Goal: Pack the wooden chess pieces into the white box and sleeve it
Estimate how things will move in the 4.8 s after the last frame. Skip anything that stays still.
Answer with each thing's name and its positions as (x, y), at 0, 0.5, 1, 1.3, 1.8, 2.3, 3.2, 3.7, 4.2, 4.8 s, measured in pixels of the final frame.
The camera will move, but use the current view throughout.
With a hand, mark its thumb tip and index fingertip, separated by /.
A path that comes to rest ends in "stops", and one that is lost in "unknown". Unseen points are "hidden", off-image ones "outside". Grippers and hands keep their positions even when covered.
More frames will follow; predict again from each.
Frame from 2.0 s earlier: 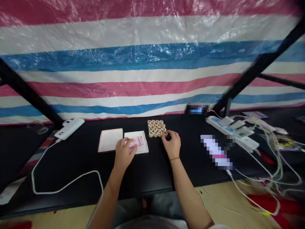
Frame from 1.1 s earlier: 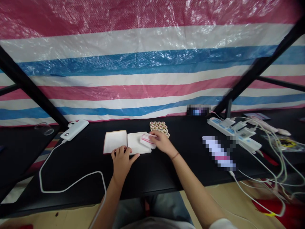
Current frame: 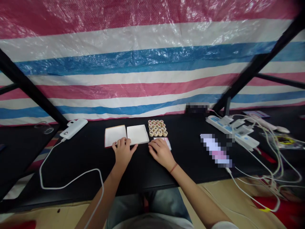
left hand: (135, 144)/(130, 142) (132, 151)/(133, 154) (135, 150)/(133, 156) stops
right hand: (150, 146)/(148, 146) (138, 151)/(141, 155) (138, 149)/(142, 155) stops

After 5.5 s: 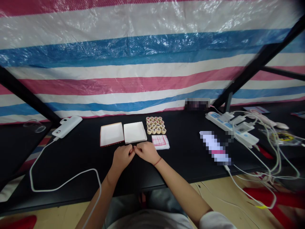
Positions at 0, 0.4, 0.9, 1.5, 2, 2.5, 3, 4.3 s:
white box tray: (135, 132) (135, 132) (135, 132) (137, 141) (138, 143) (139, 144) (139, 145) (143, 150)
folded red-lined chessboard sheet: (161, 142) (161, 142) (161, 142) (162, 144) (142, 149) (136, 148) (137, 147) (139, 152)
left hand: (132, 149)/(130, 155) (132, 149)/(130, 155) (133, 148)/(132, 153) (139, 153)/(141, 152) (136, 156)/(134, 154) (137, 156)/(135, 155) (118, 140)/(122, 134) (129, 140)/(133, 137)
right hand: (135, 147)/(140, 154) (135, 147)/(139, 154) (136, 145)/(142, 153) (161, 147)/(159, 146) (141, 150)/(140, 148) (139, 147)/(136, 148) (140, 150)/(135, 149) (146, 119)/(146, 119)

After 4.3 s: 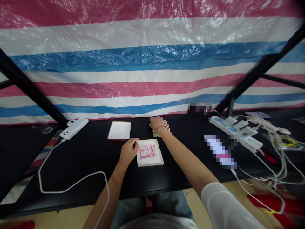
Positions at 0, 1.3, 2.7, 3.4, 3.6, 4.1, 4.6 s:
pair of wooden chess pieces: (152, 123) (144, 144) (140, 147) stops
pair of wooden chess pieces: (157, 122) (157, 122) (157, 122) (156, 121) (156, 121) (151, 126) (146, 145)
left hand: (135, 143)/(140, 139) (139, 147)/(141, 142) (140, 149)/(143, 145) (139, 151)/(143, 147) (139, 151)/(144, 148) (141, 152)/(144, 141) (145, 151)/(145, 142)
right hand: (152, 122)/(151, 122) (147, 146)/(143, 144) (152, 138)/(150, 135) (155, 123)/(155, 121) (155, 124)/(155, 121) (150, 126)/(149, 122) (149, 146)/(145, 144)

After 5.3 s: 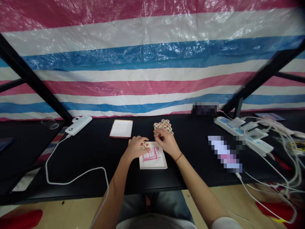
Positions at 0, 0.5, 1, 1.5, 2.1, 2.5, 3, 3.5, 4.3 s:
pair of wooden chess pieces: (163, 121) (163, 120) (157, 120) (151, 137) (159, 138) (154, 145) (150, 143) (150, 143) hidden
pair of wooden chess pieces: (167, 122) (167, 122) (167, 122) (167, 122) (167, 122) (167, 122) (167, 122) (165, 119) (150, 140)
left hand: (148, 149)/(148, 142) (147, 148)/(148, 144) (147, 148)/(148, 141) (148, 142)/(149, 137) (154, 148)/(156, 142) (149, 149)/(153, 141) (150, 148)/(151, 142) (150, 148)/(152, 143) (150, 142)/(152, 137)
right hand: (156, 135)/(153, 133) (161, 122)/(162, 121) (157, 120)/(156, 119) (155, 134)/(155, 131) (159, 139)/(159, 135) (155, 148)/(154, 145) (158, 141)/(156, 138) (163, 121)/(165, 119) (151, 140)/(152, 134)

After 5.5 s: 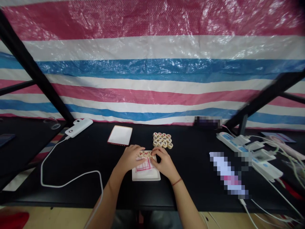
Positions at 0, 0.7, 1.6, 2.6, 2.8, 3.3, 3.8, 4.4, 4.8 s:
pair of wooden chess pieces: (155, 134) (154, 134) (140, 150) (137, 160) (136, 160) (135, 158) stops
left hand: (143, 159)/(145, 150) (135, 159)/(140, 150) (138, 153)/(139, 141) (132, 150)/(135, 146) stops
right hand: (153, 157)/(152, 157) (151, 135)/(153, 133) (140, 149)/(140, 145) (140, 163)/(134, 159) (139, 163)/(134, 158) (136, 159)/(132, 157) (155, 131)/(156, 129) (156, 134)/(157, 133) (158, 133)/(158, 132)

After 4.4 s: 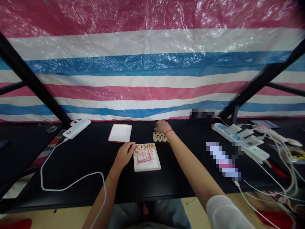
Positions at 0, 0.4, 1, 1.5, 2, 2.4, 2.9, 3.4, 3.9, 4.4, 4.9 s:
pair of wooden chess pieces: (158, 129) (158, 129) (141, 147) (146, 147) (146, 153) (142, 154) stops
left hand: (134, 145)/(136, 144) (134, 146)/(135, 144) (138, 151)/(140, 145) (137, 150)/(138, 150) (143, 157)/(143, 156) (138, 155)/(141, 145) stops
right hand: (155, 129)/(156, 128) (157, 128)/(157, 127) (138, 148)/(137, 145) (152, 141)/(152, 141) (146, 155)/(144, 153) (144, 157)/(139, 153) (142, 155)/(139, 155) (143, 156)/(140, 155) (143, 157)/(140, 154) (144, 156)/(142, 155) (143, 154)/(143, 151)

